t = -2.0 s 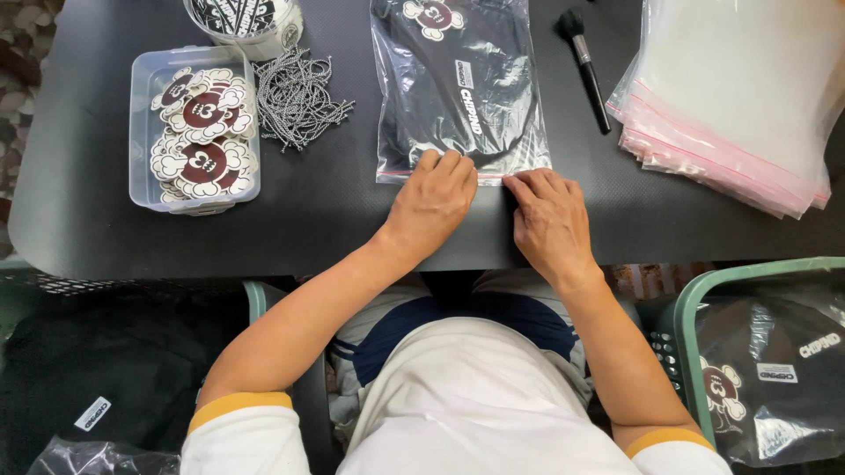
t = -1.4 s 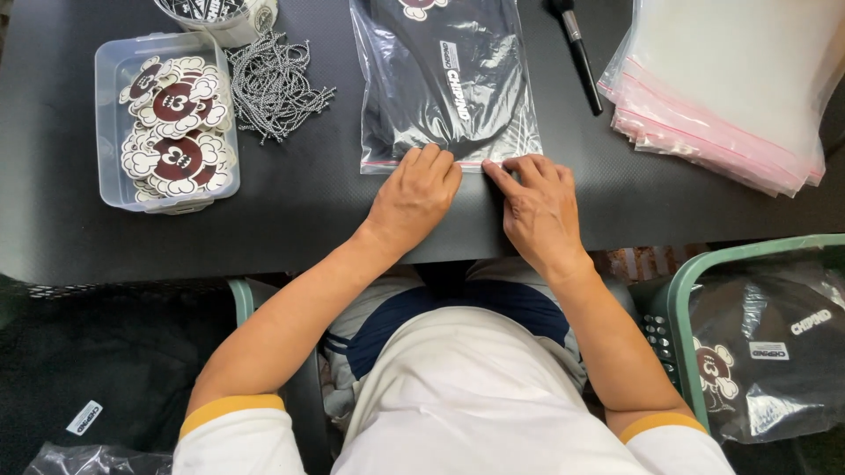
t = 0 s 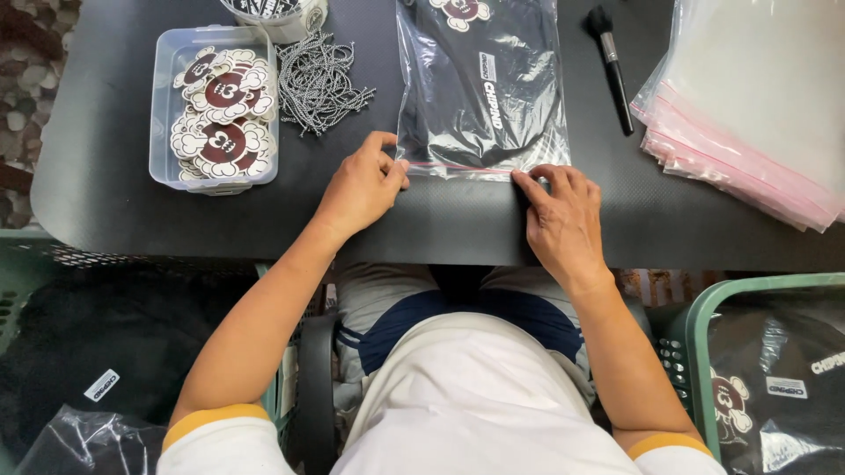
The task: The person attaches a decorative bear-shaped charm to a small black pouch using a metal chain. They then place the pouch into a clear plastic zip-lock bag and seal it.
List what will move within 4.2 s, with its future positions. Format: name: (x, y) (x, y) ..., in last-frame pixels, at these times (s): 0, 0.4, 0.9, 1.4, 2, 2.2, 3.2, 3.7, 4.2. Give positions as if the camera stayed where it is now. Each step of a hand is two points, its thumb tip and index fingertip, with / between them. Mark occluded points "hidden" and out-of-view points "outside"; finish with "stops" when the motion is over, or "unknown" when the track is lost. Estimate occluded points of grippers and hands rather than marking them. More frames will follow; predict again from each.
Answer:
left hand: (402, 165)/(394, 143) (397, 162)/(393, 139) (407, 160)/(407, 168) (399, 162)/(404, 168) (412, 163)/(410, 173) (410, 162)/(410, 169) (417, 161)/(416, 167) (416, 161)/(414, 170) (415, 160)/(412, 173)
right hand: (536, 207)/(514, 176) (538, 206)/(515, 174) (537, 207)/(516, 174) (537, 207)/(516, 174) (537, 208)/(515, 175) (537, 207)/(515, 174) (536, 207)/(514, 174) (530, 189)/(524, 171) (452, 169)/(451, 164)

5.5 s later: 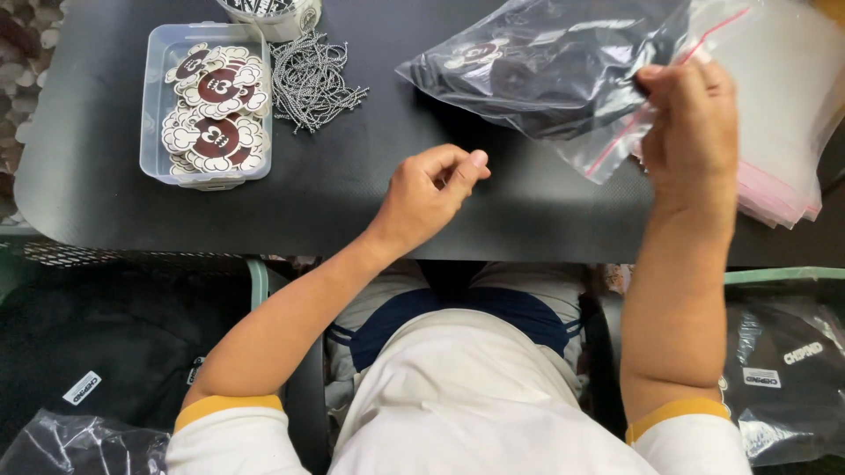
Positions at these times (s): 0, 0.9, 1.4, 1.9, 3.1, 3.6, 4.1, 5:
clear zip-lock bag containing black pouch with bear charm: (574, 69) (484, 150) (457, 179) (450, 177) stops
left hand: (482, 161)/(482, 182) (412, 134)/(389, 144) (469, 48)/(458, 62) (447, 57)/(444, 65) (438, 53)/(434, 59) (436, 58)/(424, 59) (441, 63)/(433, 62) (470, 50)/(454, 61)
right hand: (647, 79)/(667, 94) (555, 73)/(586, 69) (501, 79)/(516, 76) (513, 68)/(507, 64) (513, 66)/(515, 70) stops

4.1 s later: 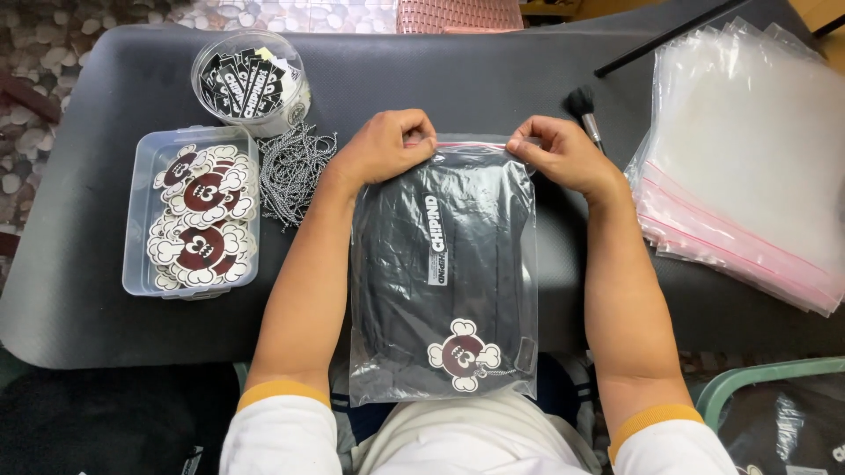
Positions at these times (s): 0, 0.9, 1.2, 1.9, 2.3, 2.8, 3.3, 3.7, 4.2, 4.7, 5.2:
left hand: (434, 148)/(427, 145) (463, 138)/(448, 146) (464, 140)/(447, 146) (459, 140)/(448, 149) (458, 141)/(448, 149) (458, 144)/(448, 149) (459, 146)/(449, 147) (454, 146)/(437, 147) (454, 147)/(438, 148) (447, 140)/(438, 150) (454, 143)/(436, 152)
right hand: (510, 148)/(512, 149) (509, 144)/(510, 148) (502, 135)/(499, 125) (487, 153)/(486, 151) (487, 150)/(488, 151) (486, 153)/(489, 152) (489, 153)/(492, 151) (488, 155)/(490, 152) (487, 154)/(489, 151) (489, 153)/(491, 153) (488, 137)/(481, 130)

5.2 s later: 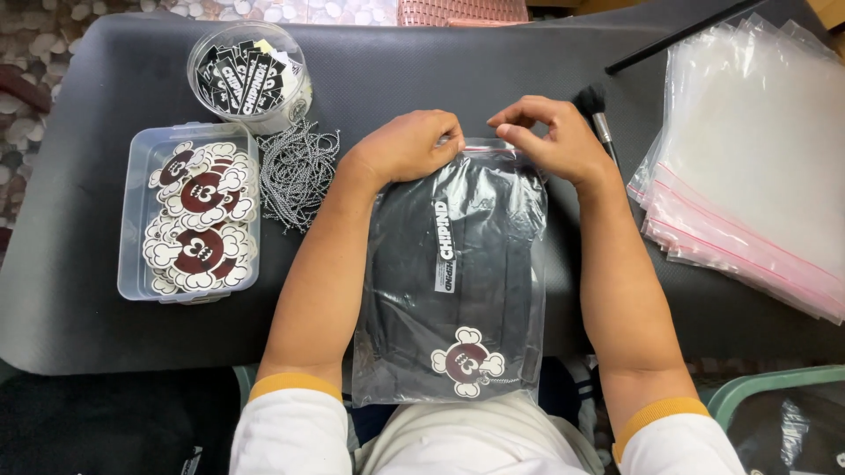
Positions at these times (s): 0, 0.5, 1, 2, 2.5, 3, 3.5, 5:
right hand: (499, 136)/(492, 129) (485, 154)/(476, 137) (485, 154)/(476, 134) (478, 158)/(469, 132) (491, 156)/(481, 135) (495, 155)/(484, 135) (502, 154)/(492, 131) (515, 155)/(502, 131)

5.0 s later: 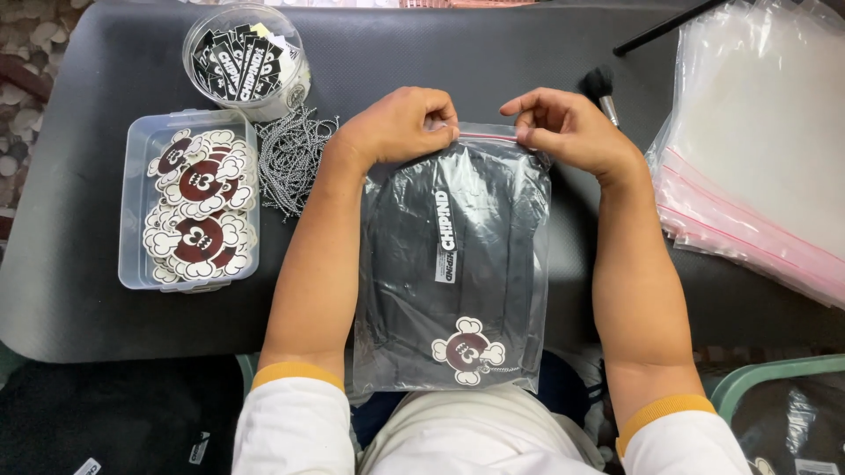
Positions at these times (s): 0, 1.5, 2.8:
clear zip-lock bag containing black pouch with bear charm: (454, 255) (456, 237) (469, 212)
left hand: (450, 132)/(444, 136) (414, 117)/(411, 124) (393, 224)/(376, 186)
right hand: (518, 140)/(504, 116) (531, 115)/(536, 113) (540, 213)/(549, 189)

